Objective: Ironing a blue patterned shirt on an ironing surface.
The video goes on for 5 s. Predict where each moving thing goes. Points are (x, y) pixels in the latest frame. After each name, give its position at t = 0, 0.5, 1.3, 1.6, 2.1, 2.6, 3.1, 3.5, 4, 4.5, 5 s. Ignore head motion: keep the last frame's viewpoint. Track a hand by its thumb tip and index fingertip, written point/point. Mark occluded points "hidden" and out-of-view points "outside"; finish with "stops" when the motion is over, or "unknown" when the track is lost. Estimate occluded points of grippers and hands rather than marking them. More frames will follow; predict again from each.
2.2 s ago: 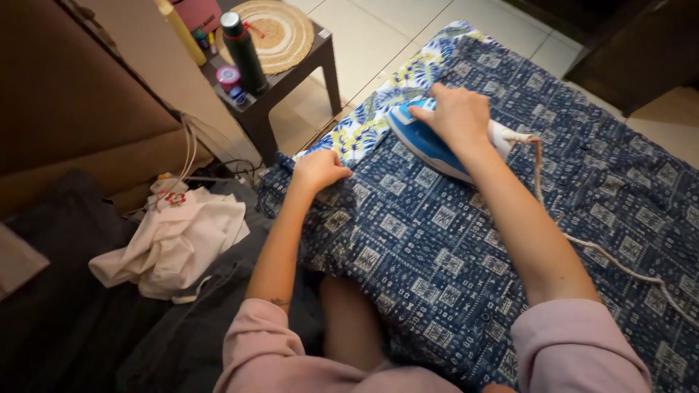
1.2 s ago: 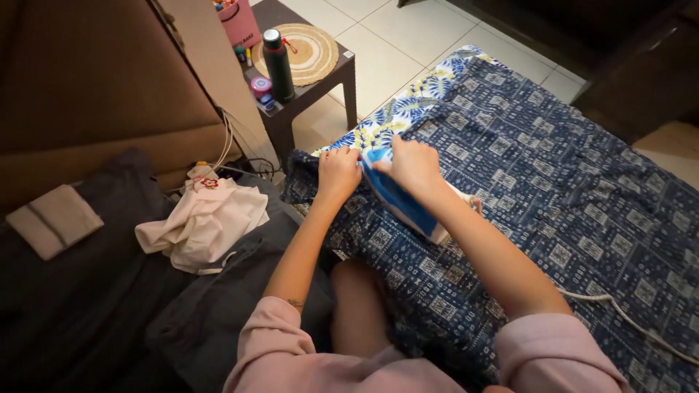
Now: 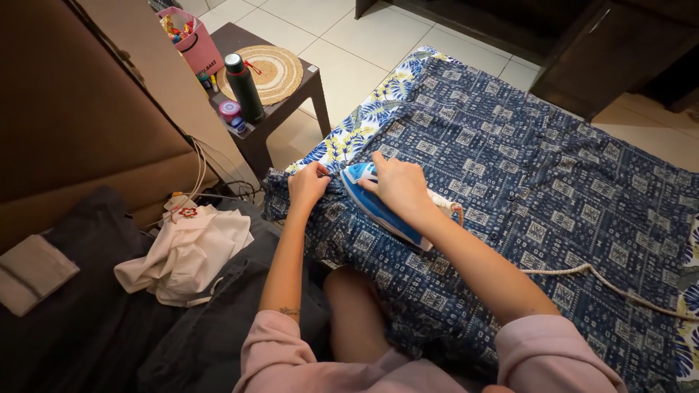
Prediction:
blue and white steam iron: (389, 204) (377, 186) (425, 136) (424, 134) (401, 177) (376, 195) (375, 192) (384, 208) (432, 223) (438, 130) (451, 177)
left hand: (328, 178)/(324, 174) (327, 174)/(326, 172) (354, 195)/(355, 187) (347, 169)/(339, 165) (341, 177)/(322, 176) (328, 180)/(326, 176) (330, 185)/(329, 178) (328, 183)/(326, 178) (371, 176)/(372, 163) (393, 185)/(369, 161) (394, 184)/(369, 160)
right hand: (358, 183)/(379, 163) (348, 166)/(366, 145) (397, 117)/(419, 98) (397, 112)/(423, 92) (370, 156)/(396, 138) (344, 174)/(365, 154) (342, 169)/(363, 148) (352, 187)/(372, 167) (401, 204)/(423, 186) (413, 110)/(436, 90) (427, 164)/(447, 142)

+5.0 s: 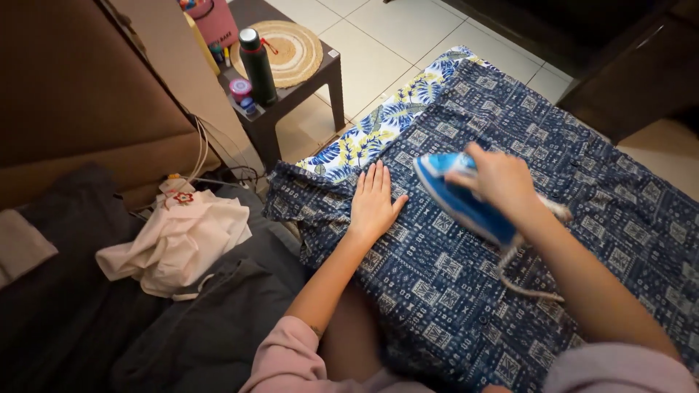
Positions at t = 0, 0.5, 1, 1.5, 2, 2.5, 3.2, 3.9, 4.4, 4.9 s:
blue and white steam iron: (470, 199) (466, 142) (440, 147) (443, 161) (411, 196) (409, 257) (377, 196) (400, 231) (410, 247) (384, 195)
left hand: (406, 195)/(383, 166) (407, 194)/(384, 164) (406, 195)/(382, 165) (400, 195)/(369, 166) (348, 188)/(343, 171) (345, 185)/(339, 175) (333, 185)/(330, 169) (334, 184)/(333, 168) (338, 184)/(340, 170) (338, 184)/(341, 167)
right hand: (446, 181)/(470, 160) (441, 121)/(471, 100) (414, 131)/(440, 109) (422, 126)/(454, 115) (383, 165)/(411, 151) (374, 232)/(401, 211) (346, 170)/(372, 153) (365, 204)/(395, 191) (378, 222)/(403, 196) (352, 167)/(379, 149)

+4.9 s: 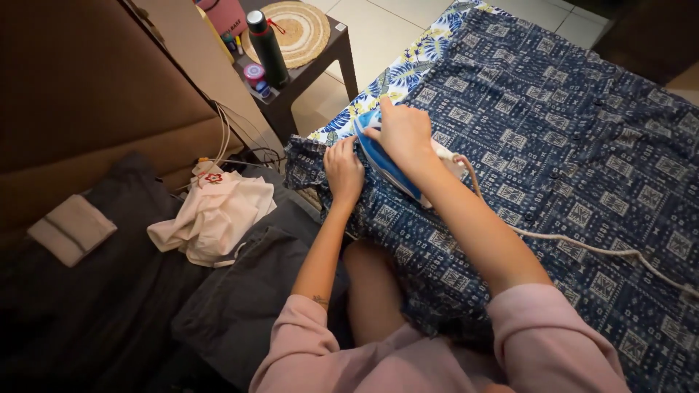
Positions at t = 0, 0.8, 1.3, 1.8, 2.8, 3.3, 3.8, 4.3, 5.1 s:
blue and white steam iron: (396, 156) (498, 128) (510, 138) (499, 150) (478, 123) (500, 41) (511, 87) (461, 99) (485, 52)
left hand: (352, 154)/(353, 137) (426, 151)/(398, 127) (419, 137)/(398, 119) (458, 54)/(445, 54) (397, 116)/(390, 96) (398, 118)/(393, 100) (401, 124)/(390, 122) (394, 121)/(390, 117) (389, 124)/(387, 117)
right hand: (363, 132)/(387, 112) (469, 105)/(501, 87) (478, 114)/(507, 93) (469, 158)/(486, 126) (451, 127)/(471, 106) (477, 24)/outside (501, 47)/(531, 39) (458, 51)/(491, 44) outside

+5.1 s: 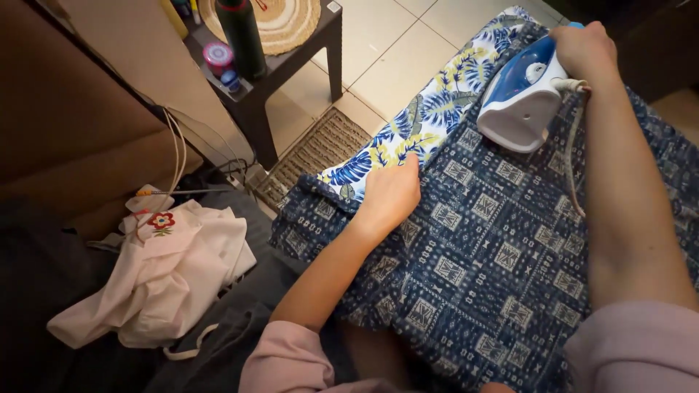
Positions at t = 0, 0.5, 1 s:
blue and white steam iron: (526, 93) (491, 186) (500, 163)
right hand: (553, 30)/(578, 37) (503, 135)/(536, 133) (515, 109)/(527, 109)

